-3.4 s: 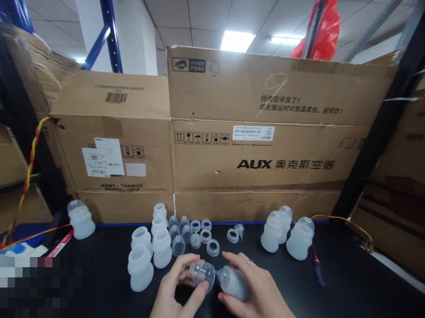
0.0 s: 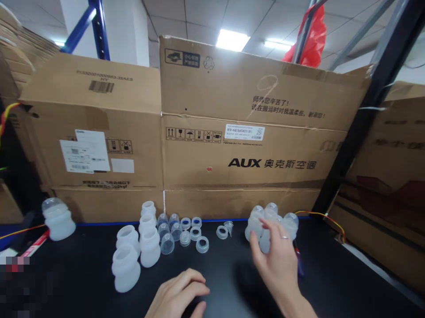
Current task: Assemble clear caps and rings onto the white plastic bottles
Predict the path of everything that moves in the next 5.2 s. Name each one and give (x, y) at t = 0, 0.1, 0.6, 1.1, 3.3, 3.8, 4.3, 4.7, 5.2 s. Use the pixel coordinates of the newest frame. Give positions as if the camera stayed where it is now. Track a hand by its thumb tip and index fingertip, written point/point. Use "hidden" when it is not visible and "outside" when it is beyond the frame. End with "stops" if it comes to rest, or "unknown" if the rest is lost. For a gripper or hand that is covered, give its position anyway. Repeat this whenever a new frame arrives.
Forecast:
translucent screw ring: (203, 245) (203, 245) (203, 244) (200, 253) (202, 256) stops
clear silicone nipple: (229, 227) (229, 227) (229, 227) (227, 224) (213, 275) (210, 268) (209, 271) (229, 238) (217, 253)
clear silicone nipple: hidden hidden hidden hidden (207, 276) (204, 272) (204, 274) (189, 254) (186, 265)
right hand: (254, 232)/(258, 222) (237, 241)/(236, 230) (230, 244)/(225, 234) (229, 242)/(224, 229) (208, 289)/(206, 269) (214, 274)/(214, 280) (216, 270)/(215, 277) (233, 241)/(234, 250) (221, 255)/(221, 265)

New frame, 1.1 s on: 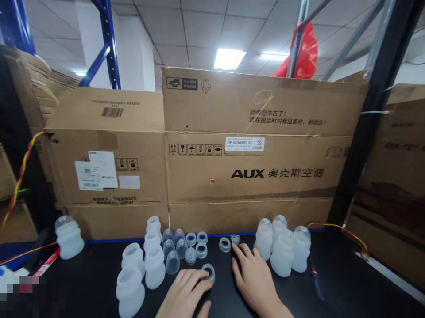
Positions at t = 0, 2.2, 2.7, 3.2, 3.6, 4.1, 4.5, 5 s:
translucent screw ring: (208, 272) (210, 276) (210, 276) (210, 276) (210, 276) (210, 276) (210, 278) (202, 283)
clear silicone nipple: (235, 239) (220, 299) (216, 291) (216, 294) (236, 256) (224, 273) (222, 275) (223, 282)
clear silicone nipple: hidden (216, 299) (212, 294) (211, 297) (196, 273) (194, 286) stops
right hand: (239, 259)/(232, 244) (217, 314)/(215, 291) (223, 297)/(223, 303) (225, 292)/(224, 300) (242, 259)/(244, 269) (230, 275)/(231, 286) (229, 277)/(228, 287) (227, 279)/(230, 291)

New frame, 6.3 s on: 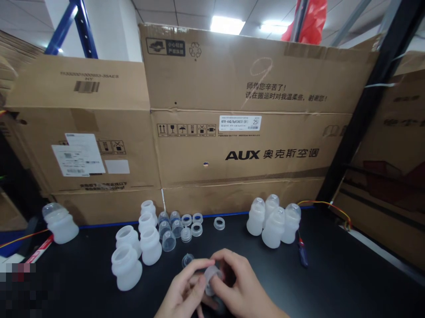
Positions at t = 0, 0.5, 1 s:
right hand: (212, 278)/(210, 272) (217, 275)/(214, 275) (213, 269)/(215, 275)

